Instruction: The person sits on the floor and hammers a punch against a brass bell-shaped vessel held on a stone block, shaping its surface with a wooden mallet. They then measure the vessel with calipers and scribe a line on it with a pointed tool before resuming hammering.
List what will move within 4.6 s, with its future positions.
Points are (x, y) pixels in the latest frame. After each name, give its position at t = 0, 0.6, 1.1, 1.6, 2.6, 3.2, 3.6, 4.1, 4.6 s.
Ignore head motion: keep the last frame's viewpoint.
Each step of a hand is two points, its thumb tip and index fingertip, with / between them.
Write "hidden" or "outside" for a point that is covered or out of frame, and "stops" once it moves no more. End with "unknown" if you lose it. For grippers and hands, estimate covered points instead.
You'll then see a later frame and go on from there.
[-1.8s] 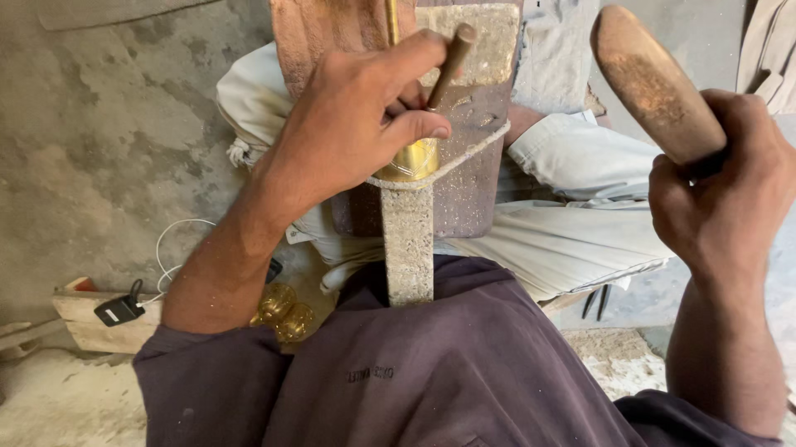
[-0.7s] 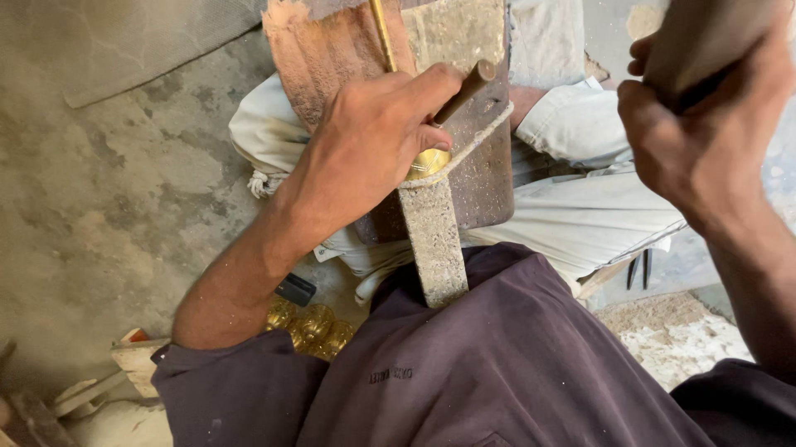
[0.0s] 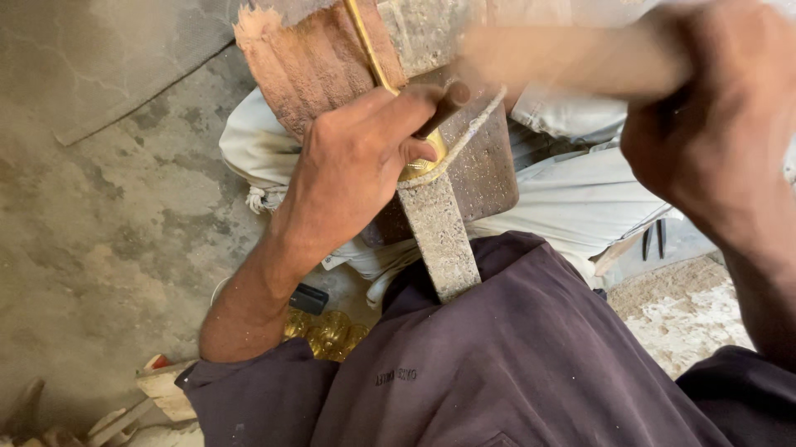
metal punch: (442, 110) (317, 127) (355, 151) (311, 129) (345, 116) (340, 124) (353, 124) (357, 131) hidden
wooden mallet stick: (597, 62) (513, 120) (483, 90) (622, 46) (336, 50) (402, 26) (357, 59) (376, 59) (442, 62)
bell-shaped brass goblet: (423, 149) (423, 149) (401, 143) (413, 141) stops
left hand: (434, 146)/(440, 98) (376, 138)/(349, 129) (385, 169)/(367, 153) (345, 127)/(326, 111) (380, 121)/(353, 112) (381, 126)/(356, 116) (394, 122)/(370, 114) (396, 139)/(381, 143) (415, 125)/(392, 138)
right hand: (654, 85)/(663, 38) (573, 144)/(563, 91) (480, 171)/(468, 115) (564, 127)/(592, 80) outside outside outside outside outside

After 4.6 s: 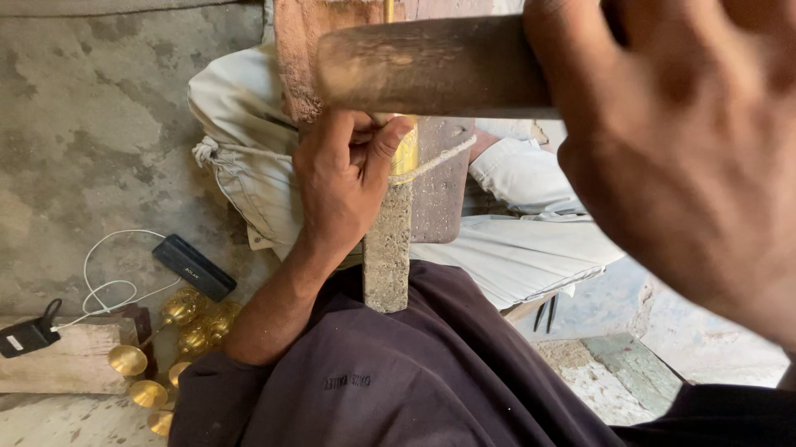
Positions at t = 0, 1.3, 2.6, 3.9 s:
metal punch: hidden hidden (421, 57) (449, 105)
wooden mallet stick: (460, 68) (468, 70) (583, 113) (634, 146)
left hand: (404, 128)/(379, 132) (414, 139)/(385, 135) (437, 98)/(419, 52) (425, 112)/(450, 93)
right hand: (608, 68)/(573, 22) (611, 114)/(611, 37) (602, 158)/(616, 131) (576, 169)/(602, 133)

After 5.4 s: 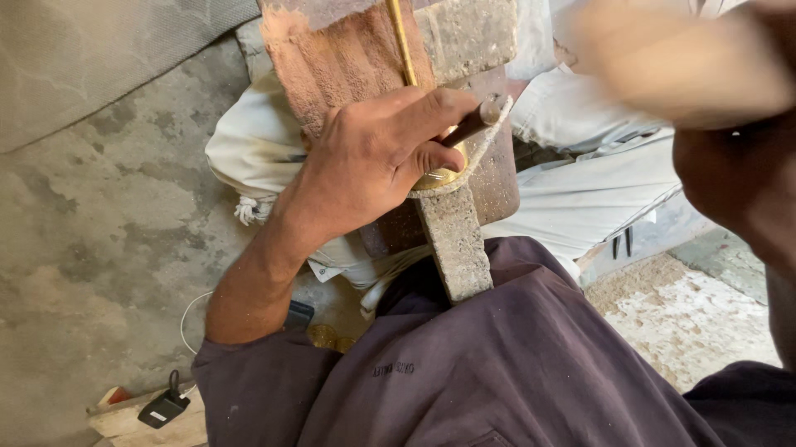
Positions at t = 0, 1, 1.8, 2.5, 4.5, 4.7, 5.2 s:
metal punch: (469, 127) (403, 120) (513, 81) (509, 90) (369, 127) (365, 130) (398, 132)
wooden mallet stick: (678, 68) (616, 126) (722, 73) (714, 58) hidden hidden hidden
left hand: (454, 144)/(484, 100) (435, 136)/(428, 119) (494, 113)/(512, 64) (481, 109)/(514, 61) (415, 138)/(380, 132) (412, 140)/(383, 131) (438, 142)/(409, 128)
right hand: (688, 106)/(689, 88) (690, 138)/(704, 97) (664, 138)/(718, 71) (680, 124)/(714, 62) (693, 30)/outside (695, 16)/outside outside

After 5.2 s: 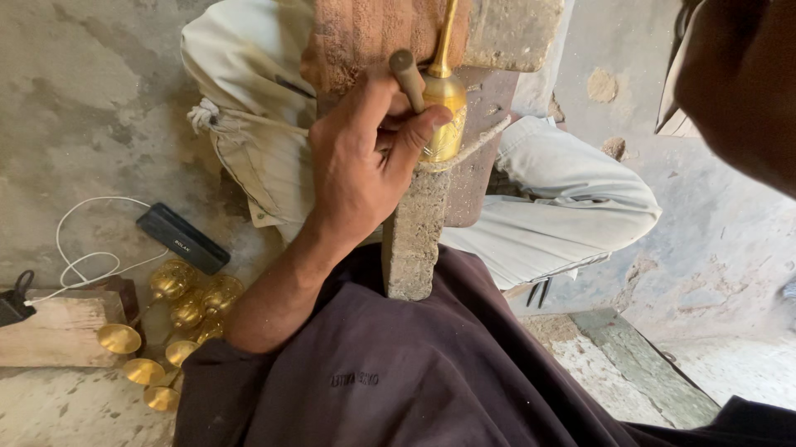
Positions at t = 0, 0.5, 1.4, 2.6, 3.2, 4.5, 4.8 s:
metal punch: (413, 87) (430, 92) (492, 73) (474, 105) hidden (516, 90) (547, 105)
wooden mallet stick: hidden (566, 38) (709, 82) (587, 76) (453, 103) (665, 102) (663, 127)
left hand: (447, 113)/(424, 88) (457, 123)/(433, 97) (495, 121)/(496, 55) (491, 127)/(478, 72) (415, 137)/(404, 153) (506, 122)/(508, 79) (522, 111)/(520, 102)
right hand: (704, 75)/(717, 28) (714, 92)/(733, 42) (720, 129)/(745, 86) (695, 109)/(691, 52) (666, 159)/(659, 99) (693, 151)/(714, 102) (612, 176)/(648, 143)

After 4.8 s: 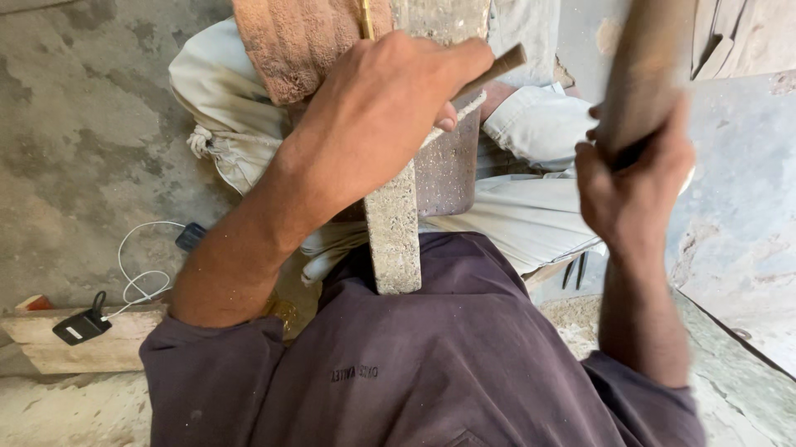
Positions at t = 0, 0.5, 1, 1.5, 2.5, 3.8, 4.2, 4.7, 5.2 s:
metal punch: (488, 76) (447, 54) (446, 50) (404, 86) (470, 102) (303, 84) (320, 92) (328, 96) (408, 105)
wooden mallet stick: (644, 75) (680, 84) (652, 42) (739, 47) (629, 84) (633, 94) outside outside (556, 59)
left hand: (461, 87)/(459, 78) (455, 101)/(436, 50) (448, 102)/(420, 59) (429, 119)/(402, 70) (448, 120)/(452, 96) (343, 105)/(310, 64) (358, 108)/(330, 84) (363, 115)/(339, 92) (406, 115)/(426, 62)
right hand: (595, 140)/(629, 96) (598, 142)/(654, 91) (648, 97)/(683, 30) (666, 93)/(714, 26) (574, 138)/(592, 123) (563, 142)/(623, 98) (580, 50)/outside (592, 42)/outside (629, 79)/(642, 5)

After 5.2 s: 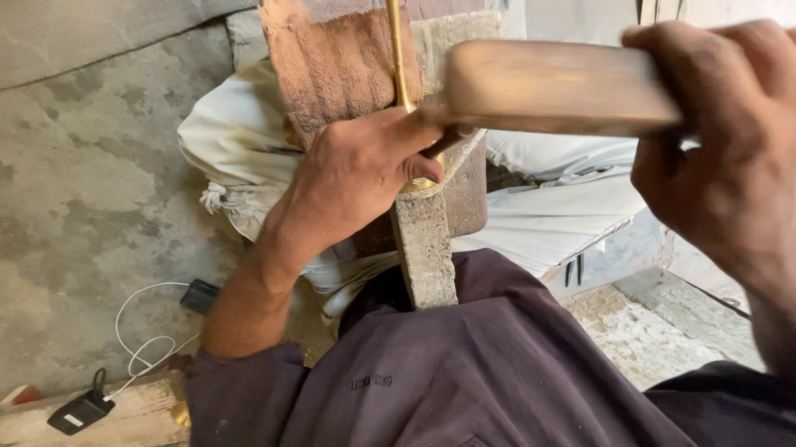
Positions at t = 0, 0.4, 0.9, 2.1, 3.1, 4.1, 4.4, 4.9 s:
metal punch: (445, 142) (491, 178) (434, 138) (421, 134) (390, 167) (457, 117) stops
wooden mallet stick: (578, 89) (599, 187) (632, 160) (690, 61) (455, 83) (570, 72) (585, 48) (702, 52)
left hand: (439, 150)/(463, 103) (461, 160)/(495, 157) (443, 169)/(448, 120) (429, 163)/(428, 121) (425, 178)/(404, 172) (473, 142)/(461, 105) (473, 142)/(458, 109) (470, 143)/(467, 103)
right hand: (646, 100)/(654, 42) (618, 162)/(653, 141) (664, 155)/(679, 128) (611, 89)/(564, 17) (604, 80)/(528, 25) (640, 70)/(645, 46) (633, 75)/(642, 46) (636, 77)/(639, 62)

